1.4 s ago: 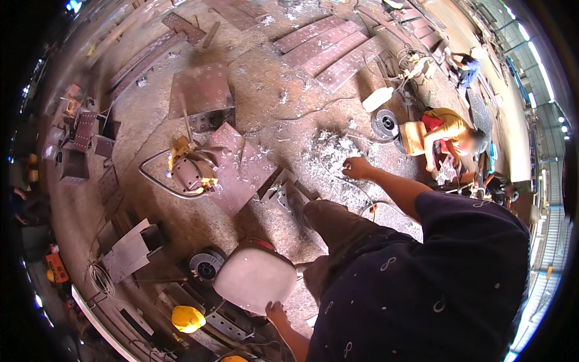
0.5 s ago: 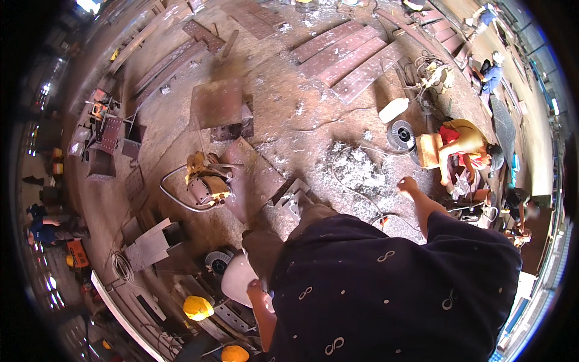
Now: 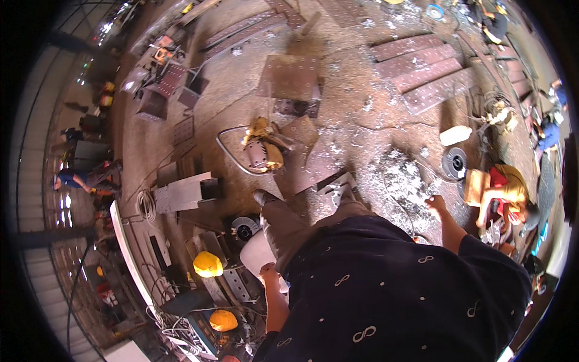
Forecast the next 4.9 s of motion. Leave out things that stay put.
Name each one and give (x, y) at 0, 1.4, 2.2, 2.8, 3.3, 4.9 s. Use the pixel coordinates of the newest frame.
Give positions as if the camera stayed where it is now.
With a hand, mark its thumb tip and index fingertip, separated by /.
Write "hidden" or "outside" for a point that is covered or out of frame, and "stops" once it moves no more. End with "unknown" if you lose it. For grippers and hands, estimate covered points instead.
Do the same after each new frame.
red bucket stool with gray seat: (260, 256) (294, 232) stops
thin flat metal strip: hidden (311, 154) (301, 181) (294, 200) (319, 197) (322, 194)
left hand: (274, 264)/(272, 263) (235, 204)/(242, 203) (229, 200)/(239, 196) stops
right hand: (424, 201)/(426, 204) (301, 164)/(307, 165) (308, 172)/(308, 172) (291, 211)/(294, 211) (321, 200)/(322, 198) (325, 195)/(328, 197)

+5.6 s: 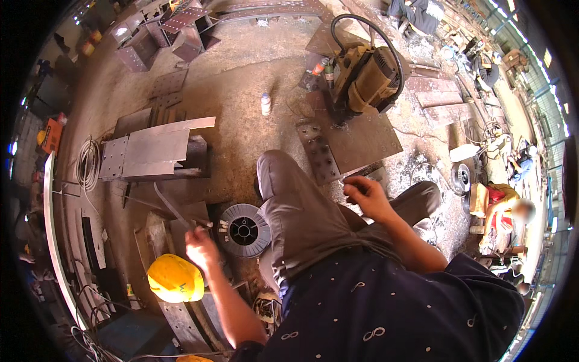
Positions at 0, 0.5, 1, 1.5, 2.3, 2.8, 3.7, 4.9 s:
small plastic squeeze bottle: (266, 104) (266, 104) (266, 104) (266, 104) (270, 113) (292, 179) (297, 178) (297, 178)
thin flat metal strip: (174, 208) (171, 306) (169, 353) hidden hidden hidden hidden hidden
left hand: (199, 226)/(197, 231) (176, 301)/(177, 302) (187, 304)/(192, 304) (204, 141)/(202, 140) (228, 124)/(229, 128) (229, 126)/(229, 130) (278, 155)/(271, 156) (342, 118)/(340, 120)
right hand: (345, 188)/(343, 185) (376, 194)/(374, 195) (378, 196)/(376, 196) (332, 173)/(331, 171) (272, 115)/(272, 112) (291, 186)/(294, 182) (392, 98)/(393, 90) (411, 80)/(410, 70)

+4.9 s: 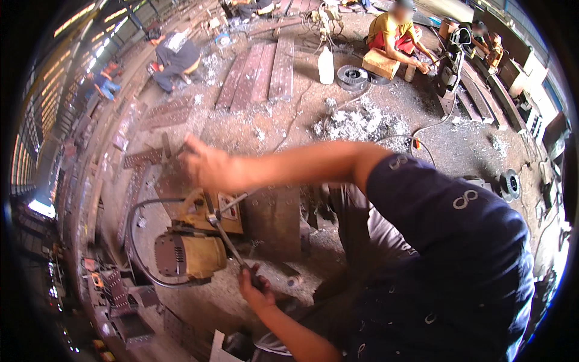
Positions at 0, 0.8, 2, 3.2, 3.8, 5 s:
yellow magnetic drill: (197, 235) (196, 226) (195, 227) (181, 233) stops
left hand: (241, 271)/(243, 264) (276, 247)/(267, 240) (183, 264)/(185, 265) (168, 276)/(175, 277) (179, 279)/(186, 279) (165, 254)/(143, 251)
right hand: (213, 181)/(202, 175) (267, 217)/(271, 211) (251, 167)/(255, 165) (232, 179)/(232, 177) (234, 221)/(229, 196) (231, 194)/(238, 184)

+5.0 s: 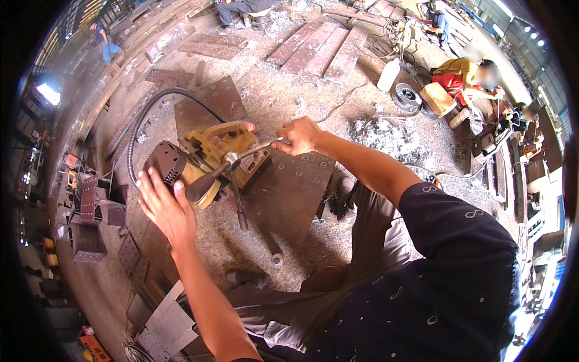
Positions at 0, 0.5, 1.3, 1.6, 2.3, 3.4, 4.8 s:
yellow magnetic drill: (204, 165) (206, 165) (208, 161) (207, 162) (208, 158) (235, 151) (230, 161)
left hand: (176, 182)/(150, 169) (177, 177)/(154, 166) (176, 179)/(153, 167) (175, 180)/(153, 167) (177, 178)/(155, 165) (209, 181)/(186, 170) (207, 187)/(199, 199)
right hand: (275, 147)/(285, 140) (277, 141)/(290, 135) (274, 141)/(290, 134) (282, 119)/(315, 109) (267, 127)/(255, 132) (272, 175)/(274, 169) (320, 261)/(320, 254)

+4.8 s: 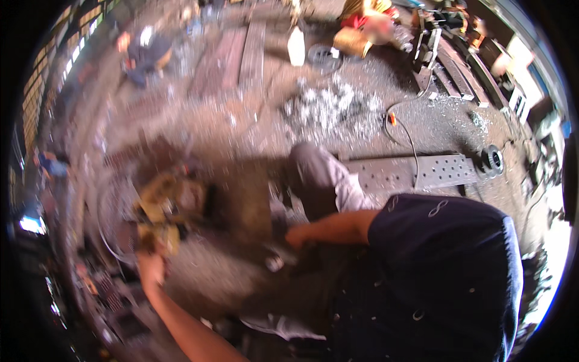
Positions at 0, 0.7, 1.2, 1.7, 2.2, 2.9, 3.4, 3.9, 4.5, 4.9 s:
yellow magnetic drill: (166, 213) (157, 209) (154, 220) (154, 219) (153, 220) (156, 220) (156, 219) (159, 220) (181, 196) (194, 189)
small plastic squeeze bottle: (274, 262) (278, 258) (268, 273) (243, 222) (245, 228) (254, 244) (255, 243) (243, 227) (242, 221) (237, 222)
left hand: (160, 241)/(161, 252) (160, 246)/(160, 252) (166, 254)/(162, 261) (166, 250)/(160, 257) (164, 252)/(160, 258) (162, 251)/(160, 256) (162, 252)/(161, 258) (161, 257)/(159, 261) (170, 230)/(169, 235) (175, 215)/(174, 221)
right hand: (300, 251)/(299, 245) (274, 271)/(276, 269) (273, 281)/(269, 271) (243, 232)/(243, 220) (251, 241)/(242, 221) (264, 257)/(271, 241) (265, 254)/(273, 241) (248, 240)/(240, 221) (251, 234)/(241, 214) (252, 229)/(242, 210)

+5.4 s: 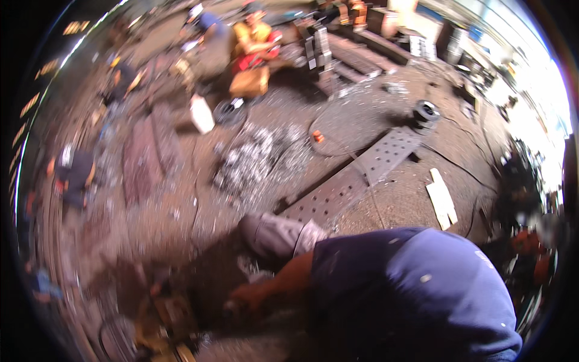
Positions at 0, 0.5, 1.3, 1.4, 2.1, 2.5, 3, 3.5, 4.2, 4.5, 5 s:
yellow magnetic drill: (166, 330) (159, 340) (162, 344) (159, 346) (159, 342) (162, 344) (161, 345) (155, 336) (146, 318) (144, 324) (144, 325)
left hand: (174, 357)/(177, 359) outside outside outside outside outside outside (128, 360)/outside (119, 327)/(106, 340) (116, 335)/(101, 340) (124, 337)/(105, 340)
right hand: (249, 313)/(230, 302) (248, 310)/(231, 297) outside outside (187, 285)/(172, 283) (208, 305)/(178, 299) (192, 290)/(185, 289) (183, 276)/(180, 275) (153, 246)/(154, 244) (173, 263)/(171, 261) (182, 302)/(170, 276)

